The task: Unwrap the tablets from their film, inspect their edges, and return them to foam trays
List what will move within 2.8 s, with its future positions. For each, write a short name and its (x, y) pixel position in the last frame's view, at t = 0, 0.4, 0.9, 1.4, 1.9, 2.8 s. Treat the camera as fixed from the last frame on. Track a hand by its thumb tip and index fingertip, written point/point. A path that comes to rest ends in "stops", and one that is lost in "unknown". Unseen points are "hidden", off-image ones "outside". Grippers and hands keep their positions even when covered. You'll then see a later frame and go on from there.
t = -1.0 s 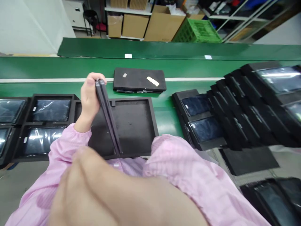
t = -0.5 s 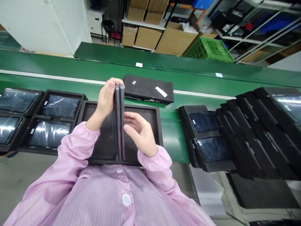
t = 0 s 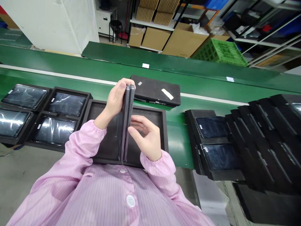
left hand: (121, 82)/(134, 89) (122, 82)/(134, 89) (119, 77)/(131, 84) (111, 91)/(120, 92) (117, 77)/(128, 95) (121, 76)/(132, 92)
right hand: (128, 127)/(128, 118) (130, 125)/(128, 120) (130, 118)/(127, 118) (125, 134)/(124, 116) (117, 146)/(124, 117) (135, 138)/(128, 121)

